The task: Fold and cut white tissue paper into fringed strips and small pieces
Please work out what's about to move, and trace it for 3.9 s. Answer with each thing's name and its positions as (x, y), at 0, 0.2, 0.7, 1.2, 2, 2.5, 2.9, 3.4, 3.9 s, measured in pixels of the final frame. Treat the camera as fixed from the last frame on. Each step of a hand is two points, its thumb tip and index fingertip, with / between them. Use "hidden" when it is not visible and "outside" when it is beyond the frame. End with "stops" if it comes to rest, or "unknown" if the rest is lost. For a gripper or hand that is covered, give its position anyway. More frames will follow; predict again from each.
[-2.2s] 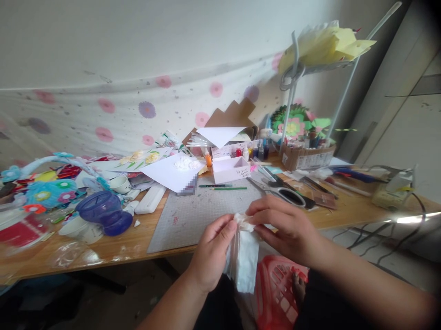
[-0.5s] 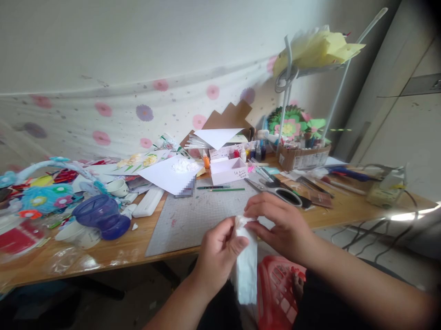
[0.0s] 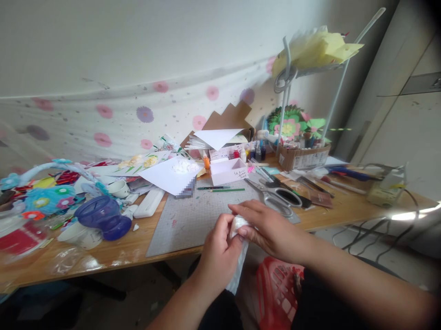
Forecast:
white tissue paper strip: (238, 254) (238, 256) (238, 262) (249, 252) (244, 243) (235, 257) (231, 263) (230, 267) (230, 268)
left hand: (242, 230)/(242, 229) (241, 231)/(240, 228) (253, 242)/(255, 238) (254, 274)/(256, 259) (250, 263)/(250, 251) (245, 240)/(246, 239) (243, 242)/(244, 240) (244, 248)/(243, 248) (247, 249)/(244, 249)
right hand: (241, 231)/(228, 208) (240, 230)/(231, 215) (242, 227)/(239, 220) (248, 215)/(259, 222) (240, 208)/(240, 217) (232, 220)/(237, 230) (234, 217)/(241, 234) (231, 228)/(245, 238) (231, 230)/(241, 240)

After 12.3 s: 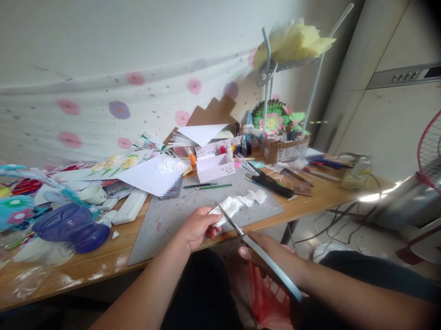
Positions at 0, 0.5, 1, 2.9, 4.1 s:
white tissue paper strip: (219, 215) (219, 220) (197, 231) stops
large silver scissors: (252, 244) (249, 246) (248, 250) hidden (262, 207)
small white tissue piece: (231, 205) (231, 205) (231, 205) (215, 194) (208, 206)
left hand: (224, 216)/(221, 219) (223, 219)/(222, 223) (220, 211)/(216, 207) (211, 200)/(207, 191) (203, 220)/(201, 195)
right hand: (240, 251)/(236, 241) (239, 255)/(238, 253) (240, 261)/(240, 260) unknown

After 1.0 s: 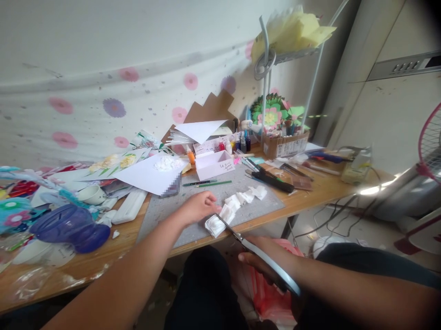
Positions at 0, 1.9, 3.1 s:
large silver scissors: (249, 246) hidden (262, 203)
small white tissue piece: (229, 208) (214, 192) (208, 204)
left hand: (220, 208)/(216, 204) (210, 197)/(206, 188) (202, 218)/(201, 193)

